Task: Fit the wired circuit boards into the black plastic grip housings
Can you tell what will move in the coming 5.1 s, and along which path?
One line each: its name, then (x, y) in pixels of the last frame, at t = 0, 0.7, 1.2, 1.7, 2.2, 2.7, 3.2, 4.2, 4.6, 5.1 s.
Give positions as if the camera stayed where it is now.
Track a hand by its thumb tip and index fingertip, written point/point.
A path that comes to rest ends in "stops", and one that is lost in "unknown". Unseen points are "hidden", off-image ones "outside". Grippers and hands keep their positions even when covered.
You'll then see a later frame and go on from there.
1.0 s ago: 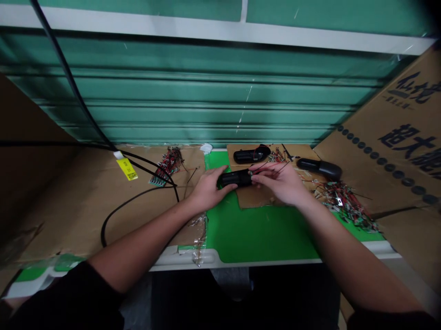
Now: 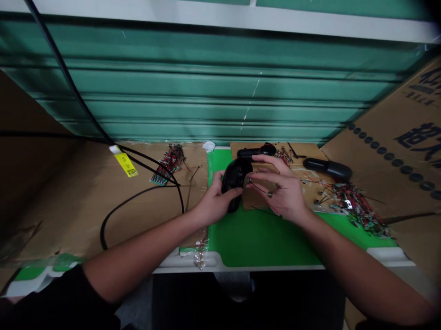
black plastic grip housing: (235, 182) (238, 187) (238, 188) (238, 187) (236, 187) (237, 190) (228, 184) (238, 195) (240, 203) (239, 204)
small wired circuit board: (252, 183) (251, 188) (251, 188) (252, 188) (249, 191) (250, 196) (242, 193) (247, 193) (249, 187) (247, 186)
left hand: (243, 191)/(233, 177) (244, 208)/(241, 179) (245, 208)/(241, 180) (245, 207)/(240, 179) (240, 208)/(239, 175) (238, 211)/(240, 176) (240, 178)/(229, 172) (247, 199)/(243, 178) (248, 190)/(248, 182) (245, 187)/(246, 183)
right hand: (250, 182)/(246, 177) (249, 187)/(247, 181) (247, 190)/(245, 182) (249, 184)/(244, 181) (245, 186)/(245, 178) (245, 190)/(245, 186) (256, 190)/(254, 179) (249, 188)/(250, 187) (246, 180)/(246, 181) (246, 179)/(248, 180)

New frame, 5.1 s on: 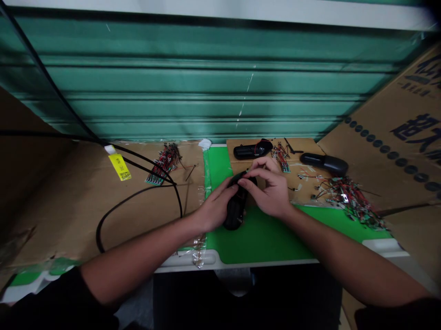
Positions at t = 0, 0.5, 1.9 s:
black plastic grip housing: (236, 202) (236, 199) (224, 188)
left hand: (242, 184)/(243, 180) (242, 186)/(240, 179) (233, 180)/(227, 176)
right hand: (243, 177)/(245, 178) (248, 181)/(244, 179) (245, 170)/(249, 148)

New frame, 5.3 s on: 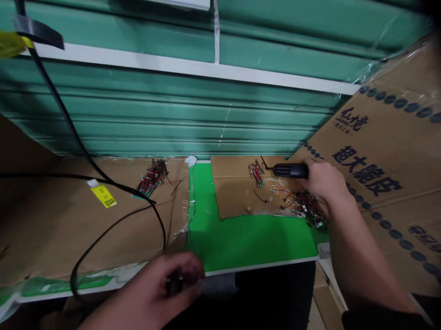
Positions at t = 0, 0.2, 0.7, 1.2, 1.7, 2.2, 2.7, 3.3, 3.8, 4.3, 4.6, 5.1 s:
black plastic grip housing: (295, 171) (250, 184) (226, 192) (222, 191) stops
bunch of wired circuit boards: (257, 172) (257, 172) (257, 172) (256, 171) (245, 164) (209, 178) (208, 178) (208, 181) (206, 185) (232, 174) (248, 157) (226, 166)
left hand: (204, 277)/(203, 277) (205, 231)/(200, 235) (188, 177)/(184, 175) (212, 189)/(208, 193) (215, 189)/(211, 190) (217, 186)/(213, 193) (219, 188)/(214, 192) (221, 195)/(215, 192) (220, 196)/(218, 185) (211, 189)/(208, 193) (209, 191)/(206, 186) (205, 190)/(204, 184)
right hand: (299, 178)/(300, 167) (267, 184)/(252, 169) (235, 185)/(216, 185) (255, 182)/(266, 185) (249, 175)/(254, 175) (215, 197)/(219, 191) (216, 195)/(219, 200) (218, 196)/(225, 202) (222, 196)/(226, 202) (245, 183)/(243, 190) (255, 168)/(257, 172) (233, 177)/(236, 181)

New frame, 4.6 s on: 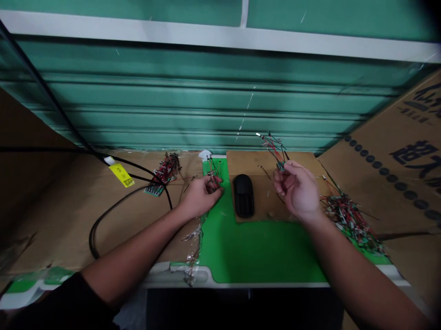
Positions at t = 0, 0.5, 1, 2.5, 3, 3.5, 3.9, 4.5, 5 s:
bunch of wired circuit boards: (276, 153) (247, 164) (230, 175) (244, 181) stops
left hand: (225, 190)/(221, 184) (219, 189)/(219, 181) (237, 191)/(231, 189) (241, 199)/(237, 195) (242, 200)/(237, 199) (239, 201)/(238, 201) (241, 197)/(236, 193) (240, 195)/(235, 190) (236, 196)/(233, 198)
right hand: (284, 166)/(285, 171) (255, 177)/(257, 181) (236, 193)/(238, 195) (241, 199)/(241, 204) (238, 202)/(239, 204) (237, 203)/(240, 204) (241, 195)/(242, 199) (241, 192)/(241, 195) (241, 194)/(238, 195)

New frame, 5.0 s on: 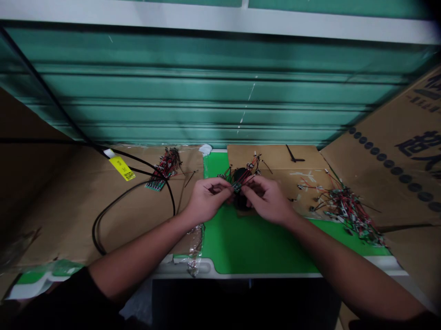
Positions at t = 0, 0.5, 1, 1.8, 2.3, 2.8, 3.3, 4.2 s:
bunch of wired circuit boards: (243, 176) (243, 178) (242, 179) (225, 170) (217, 175) (219, 168) stops
small wired circuit board: hidden hidden hidden (240, 191) (251, 203) (242, 197) (242, 194) (247, 185)
left hand: (237, 190)/(234, 192) (237, 195)/(233, 196) (235, 196)/(232, 199) (225, 180)/(223, 182) (213, 176)/(211, 182) (247, 194)/(238, 194) (245, 193)/(238, 192) (237, 184)/(228, 190)
right hand: (242, 188)/(239, 189) (243, 190)/(241, 194) (238, 191)/(242, 196) (241, 196)/(241, 199) (248, 204)/(250, 207) (241, 204)/(244, 207) (241, 200)/(243, 204) (246, 181)/(249, 187)

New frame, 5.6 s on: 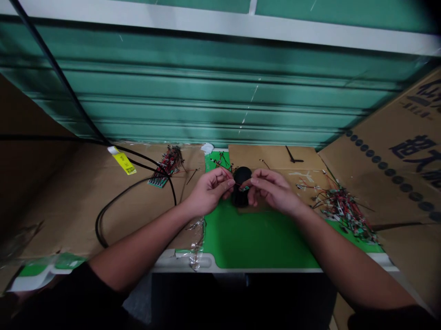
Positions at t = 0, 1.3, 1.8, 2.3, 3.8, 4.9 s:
black plastic grip housing: (241, 187) (242, 185) (234, 173) (238, 186) hidden (237, 185)
small wired circuit board: (245, 187) (258, 167) (257, 168) (250, 181) stops
left hand: (241, 180)/(232, 184) (253, 202)/(237, 165) (236, 186)/(236, 176) (228, 199)/(240, 186) unknown
right hand: (251, 180)/(253, 184) (257, 170)/(260, 164) (255, 176)/(261, 167) (245, 185)/(247, 181) (249, 187)/(241, 183) (249, 189)/(243, 182)

